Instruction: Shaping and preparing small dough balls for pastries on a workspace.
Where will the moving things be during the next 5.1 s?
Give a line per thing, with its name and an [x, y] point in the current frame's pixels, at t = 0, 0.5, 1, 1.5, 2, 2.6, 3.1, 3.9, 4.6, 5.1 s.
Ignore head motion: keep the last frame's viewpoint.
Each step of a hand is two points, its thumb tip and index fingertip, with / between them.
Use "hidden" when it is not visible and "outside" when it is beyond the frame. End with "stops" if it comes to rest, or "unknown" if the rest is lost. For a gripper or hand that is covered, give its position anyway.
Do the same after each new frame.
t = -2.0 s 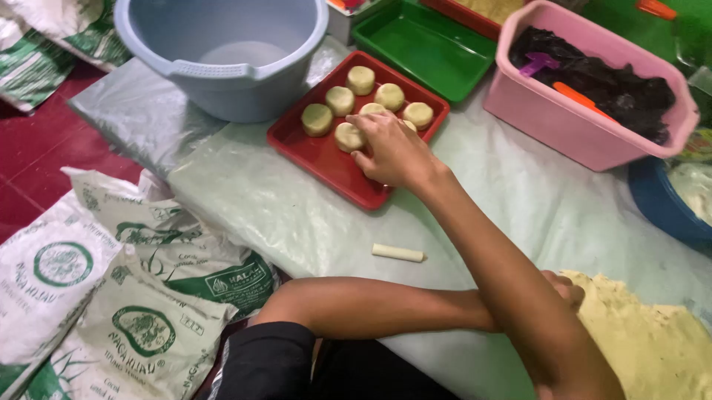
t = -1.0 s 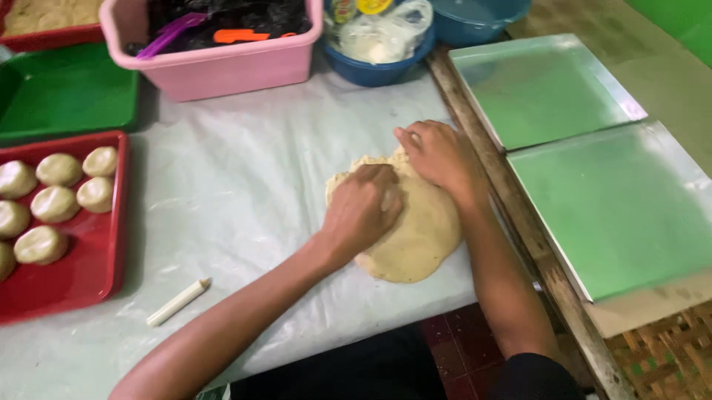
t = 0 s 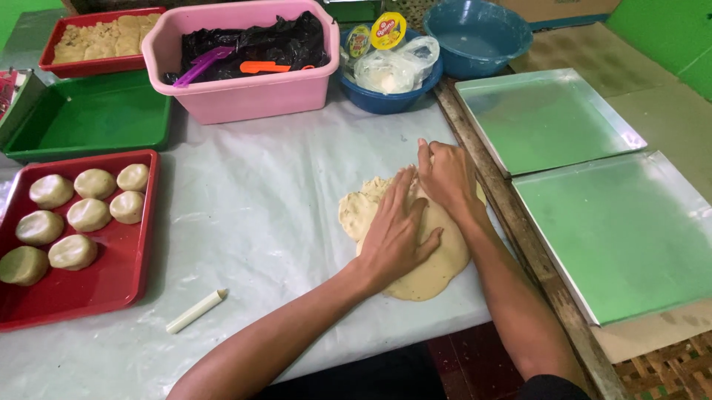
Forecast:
small dough piece: hidden hidden [479, 159] [369, 189] [368, 191] [368, 196] [376, 197] [384, 192] [376, 206] [380, 206]
left hand: [440, 232]/[424, 199] [440, 240]/[418, 185] [438, 240]/[415, 189] [351, 169]/[391, 168] [381, 184]/[396, 184] [384, 184]/[378, 207] [354, 163]/[379, 200] [367, 163]/[377, 205] [379, 174]/[377, 206] [383, 189]/[394, 206]
right hand: [419, 142]/[429, 162] [422, 138]/[433, 164] [502, 111]/[484, 150] [385, 185]/[368, 177] [379, 213]/[373, 159] [386, 183]/[374, 154] [369, 207]/[366, 185] [376, 190]/[377, 183] [400, 176]/[407, 168] [401, 193]/[394, 188]

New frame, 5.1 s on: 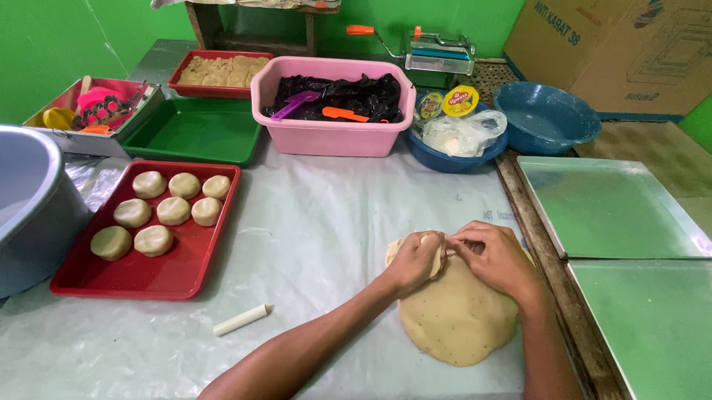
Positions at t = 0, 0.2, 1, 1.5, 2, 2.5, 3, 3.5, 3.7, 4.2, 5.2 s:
small dough piece: [432, 253] [431, 254] [414, 213] [364, 213] [315, 214] [312, 213] [320, 224] [326, 215] hidden hidden [313, 234]
left hand: [436, 238]/[445, 255] [436, 232]/[440, 254] [373, 169]/[431, 195] [297, 191]/[343, 186] [322, 199]/[325, 177] [336, 196]/[328, 219] [316, 199]/[328, 218] [297, 184]/[343, 192] [283, 186]/[356, 195] [296, 201]/[337, 187] [301, 211]/[280, 161]
right hand: [454, 244]/[448, 238] [451, 242]/[449, 238] [402, 207]/[403, 190] [329, 178]/[332, 211] [317, 218]/[318, 180] [334, 197]/[331, 181] [317, 207]/[317, 187] [311, 214]/[311, 189] [320, 210]/[318, 204] [286, 255]/[290, 206] [325, 214]/[312, 210]

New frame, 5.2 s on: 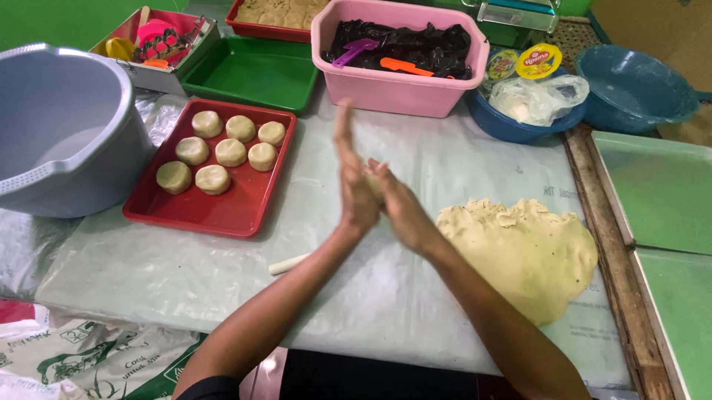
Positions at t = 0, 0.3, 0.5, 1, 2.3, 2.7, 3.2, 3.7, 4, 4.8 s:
small dough piece: [373, 187] [400, 184] [409, 184] [431, 185] [436, 185] [383, 175] [400, 164] [402, 160] [408, 168] [412, 175]
left hand: [372, 160]/[347, 105] [412, 196]/[376, 114] [443, 255]/[425, 153] [443, 231]/[404, 137] [454, 236]/[421, 141] [362, 139]/[336, 109] [417, 162]/[400, 136] [416, 163]/[385, 139] [421, 173]/[396, 133] [422, 175]/[403, 140]
right hand: [388, 167]/[368, 163] [429, 159]/[405, 113] [439, 149]/[402, 129] [494, 128]/[433, 94] [474, 141]/[444, 111] [406, 171]/[379, 143] [432, 143]/[419, 119] [400, 179]/[406, 141] [400, 190]/[403, 135] [396, 191]/[406, 155]

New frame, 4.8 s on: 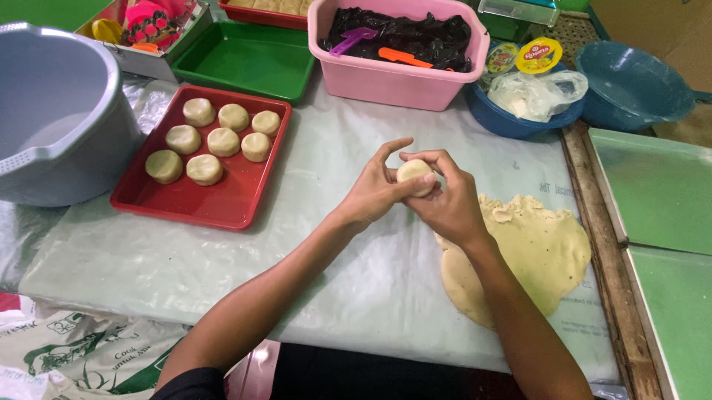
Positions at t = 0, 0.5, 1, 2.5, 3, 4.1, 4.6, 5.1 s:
small dough piece: [415, 177] [414, 179] [409, 170] [416, 180] [410, 177] [402, 178] stops
left hand: [426, 177]/[407, 140] [414, 162]/[404, 141] [425, 175]/[412, 141] [431, 191]/[414, 149] [425, 170]/[417, 153] [424, 190]/[421, 186] [421, 196]/[420, 196] [421, 193]/[421, 193]
right hand: [398, 192]/[410, 157] [392, 199]/[405, 157] [405, 194]/[411, 141] [405, 195]/[407, 158] [402, 199]/[412, 154] [409, 198]/[402, 161] [410, 202]/[396, 162] [414, 200]/[396, 164]

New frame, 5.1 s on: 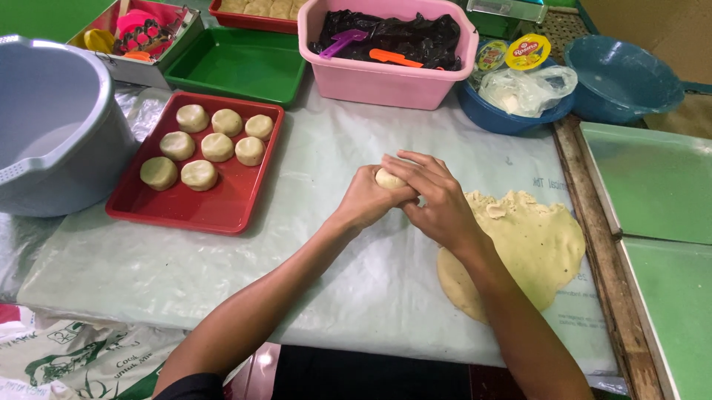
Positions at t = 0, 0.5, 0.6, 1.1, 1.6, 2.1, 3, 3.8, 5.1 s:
small dough piece: [390, 179] [391, 176] [392, 175] [391, 176] [394, 177] [404, 172] [404, 182] [400, 181] [395, 173]
left hand: [412, 190]/[412, 190] [414, 187]/[411, 179] [415, 189]/[415, 177] [416, 190]/[413, 176] [420, 192]/[416, 179] [422, 177]/[398, 148] [415, 169]/[392, 144] [410, 165]/[402, 149] [408, 159]/[410, 154]
right hand: [405, 198]/[385, 162] [404, 191]/[387, 155] [405, 193]/[391, 150] [403, 199]/[393, 149] [399, 200]/[396, 145] [397, 197]/[400, 158] [388, 208]/[390, 158] [387, 205]/[388, 161] [390, 200]/[397, 153]

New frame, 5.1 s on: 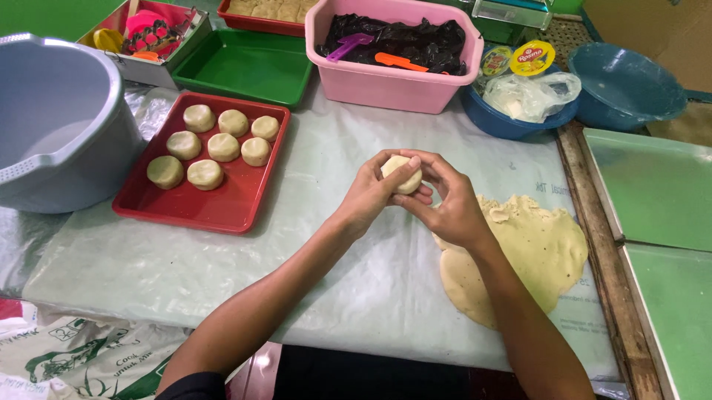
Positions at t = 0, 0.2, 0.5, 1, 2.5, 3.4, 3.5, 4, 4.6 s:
left hand: [414, 161]/[415, 157] [430, 184]/[427, 163] [423, 181]/[418, 174] [419, 185]/[420, 176] [418, 196]/[416, 192] [420, 196]/[418, 188] stops
right hand: [395, 202]/[403, 155] [402, 196]/[408, 154] [402, 198]/[401, 154] [404, 198]/[398, 161] [407, 203]/[386, 171] [416, 201]/[392, 166] [417, 200]/[393, 164] [412, 201]/[397, 157] [417, 201]/[395, 163]

